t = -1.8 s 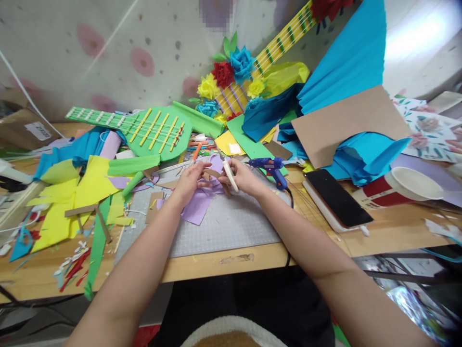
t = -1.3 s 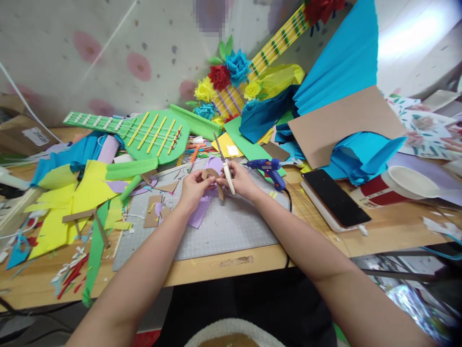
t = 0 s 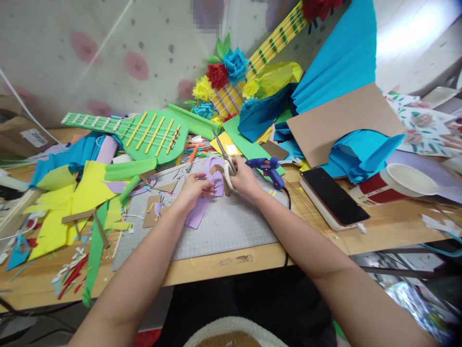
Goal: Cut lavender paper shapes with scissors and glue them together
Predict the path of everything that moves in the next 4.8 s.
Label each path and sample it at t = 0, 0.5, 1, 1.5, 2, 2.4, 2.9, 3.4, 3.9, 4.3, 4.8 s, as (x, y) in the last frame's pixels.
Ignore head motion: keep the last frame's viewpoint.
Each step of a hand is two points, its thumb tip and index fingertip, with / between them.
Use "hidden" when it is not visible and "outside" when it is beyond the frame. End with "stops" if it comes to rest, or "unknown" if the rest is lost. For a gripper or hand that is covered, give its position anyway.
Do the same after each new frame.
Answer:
white-handled scissors: (227, 166) (224, 171) (220, 175) (225, 180) (225, 179) (224, 178) (225, 178) (224, 179) (228, 167) (230, 173) (233, 180)
curved cardboard cutout with one lavender side: (219, 172) (213, 181) (198, 174) (201, 173) (201, 173) (202, 175) (202, 175) (203, 176) (201, 173) (194, 169) (203, 171)
left hand: (214, 183)/(208, 176) (214, 178)/(211, 174) (192, 168)/(186, 168) (196, 171)/(191, 170) (195, 172)/(193, 172) (195, 172)/(193, 172) (196, 171)/(192, 172) (198, 173)/(194, 173) (193, 171)/(189, 170) (186, 165)/(183, 168) (198, 169)/(192, 169)

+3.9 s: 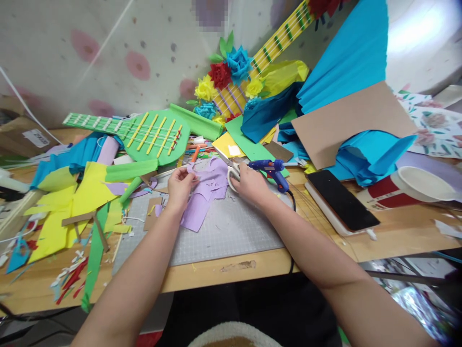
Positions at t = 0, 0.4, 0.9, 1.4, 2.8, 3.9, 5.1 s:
white-handled scissors: (230, 169) (233, 175) (236, 182) stops
blue hot glue gun: (271, 170) (271, 170) (271, 171) (250, 165) (240, 173) (241, 172) (244, 161)
curved cardboard cutout with one lavender side: (203, 174) (196, 171) (204, 173) (211, 173) (213, 178) (213, 178) (219, 178)
left hand: (195, 173)/(190, 171) (188, 166)/(185, 169) (199, 171)/(194, 171) (208, 177)/(203, 177) (212, 181)/(206, 179) (211, 179)/(204, 179) (219, 182)/(208, 172)
right hand: (231, 177)/(237, 171) (236, 168)/(237, 162) (272, 173)/(275, 163) (246, 172)/(249, 179) (233, 182)/(236, 183) (235, 180)/(240, 184) (231, 180)/(235, 173)

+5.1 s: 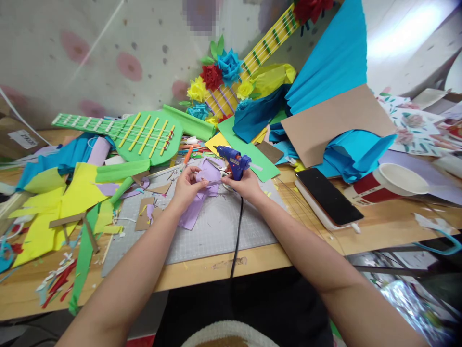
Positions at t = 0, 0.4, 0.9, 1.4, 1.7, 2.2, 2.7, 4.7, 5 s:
blue hot glue gun: (234, 160) (237, 160) (235, 160) (238, 159) (239, 159) (245, 157) (232, 173) (234, 171) (248, 156)
left hand: (210, 181)/(200, 172) (188, 164)/(186, 167) (208, 178)/(201, 172) (189, 166)/(186, 171) (197, 169)/(200, 172) (197, 176)/(198, 175) (198, 180)/(200, 180) (201, 180)/(198, 181) (207, 181)/(199, 178)
right hand: (222, 179)/(226, 172) (225, 177)/(230, 171) (223, 179)/(228, 173) (225, 178)/(230, 172) (226, 177)/(232, 171) (236, 169)/(238, 173) (227, 182)/(231, 185) (229, 179)/(235, 186) (239, 167)/(241, 172)

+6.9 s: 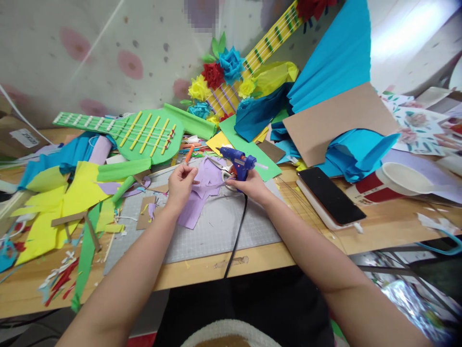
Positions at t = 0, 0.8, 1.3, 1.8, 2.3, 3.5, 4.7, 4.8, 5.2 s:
blue hot glue gun: (238, 160) (244, 157) (246, 155) (246, 155) (241, 156) (260, 163) stops
lavender paper sheet: (194, 204) (194, 204) (194, 204) (194, 204) (194, 204) (194, 204) (184, 159) (192, 139) (210, 150)
curved cardboard cutout with one lavender side: (210, 177) (220, 184) (219, 183) (220, 183) (219, 189) (180, 172) (160, 160) (159, 161) (174, 168)
left hand: (199, 169)/(193, 174) (223, 189)/(211, 179) (228, 194)/(218, 180) (228, 196)/(220, 174) (221, 183)/(217, 183) (182, 165)/(180, 166) (162, 162)/(161, 162) (162, 163)/(160, 163) (178, 168)/(175, 166)
right hand: (226, 182)/(231, 173) (226, 176)/(234, 169) (228, 173)/(235, 166) (228, 173)/(236, 165) (226, 177)/(232, 169) (253, 171)/(257, 171) (191, 152)/(190, 154) (193, 130)/(193, 133) (201, 124)/(204, 125)

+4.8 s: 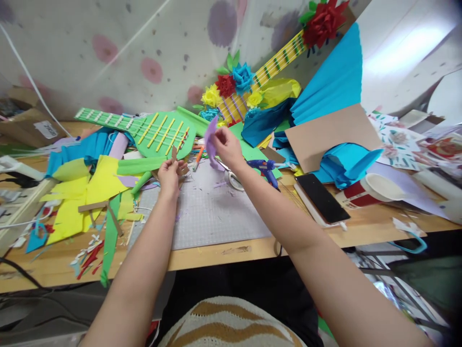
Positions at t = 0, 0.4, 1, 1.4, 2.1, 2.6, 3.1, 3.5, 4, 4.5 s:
lavender paper sheet: (212, 143) (226, 153) (229, 189) (232, 183) (232, 178) (200, 155) (240, 155) (242, 158) (233, 161) (227, 162)
curved cardboard cutout with one lavender side: (175, 159) (189, 166) (211, 174) (211, 172) hidden hidden hidden (221, 163) (216, 168) (213, 168)
left hand: (178, 161)/(176, 161) (193, 166)/(190, 164) (213, 173)/(212, 174) (214, 177)/(213, 174) (223, 184)/(224, 185) (197, 164)/(198, 163) (218, 174)/(226, 168) (209, 172)/(209, 171) (211, 168)/(208, 165) (207, 166)/(203, 163)
right hand: (211, 135)/(211, 137) (218, 130)/(220, 131) (224, 173)/(225, 168) (228, 172)/(231, 161) (230, 167)/(237, 159) (210, 186)/(204, 175) (226, 165)/(224, 165) (232, 160)/(231, 161) (226, 168)/(223, 167) (229, 167)/(230, 169)

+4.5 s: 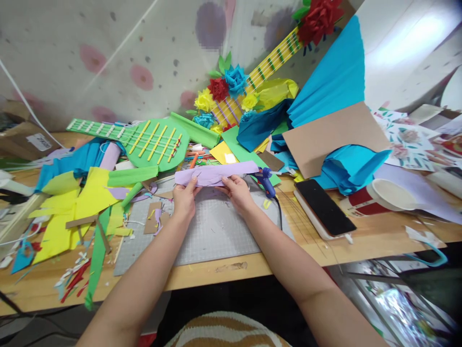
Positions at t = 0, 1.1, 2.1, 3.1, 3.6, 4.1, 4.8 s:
lavender paper sheet: (217, 173) (195, 172) (193, 173) (198, 172) (207, 171) (209, 174) (219, 177)
curved cardboard cutout with one lavender side: (205, 178) (187, 174) (185, 174) (193, 175) (196, 177) (200, 180) (205, 185)
left hand: (198, 176)/(195, 173) (181, 173)/(178, 170) (179, 171)/(176, 169) (187, 173)/(183, 169) (177, 171)/(158, 164) (206, 192)/(207, 189) (200, 179)/(203, 176)
right hand: (221, 177)/(223, 178) (232, 193)/(234, 196) (238, 193)/(239, 192) (215, 188)/(222, 183) (212, 176)/(222, 173) (213, 182)/(219, 178) (253, 185)/(259, 183)

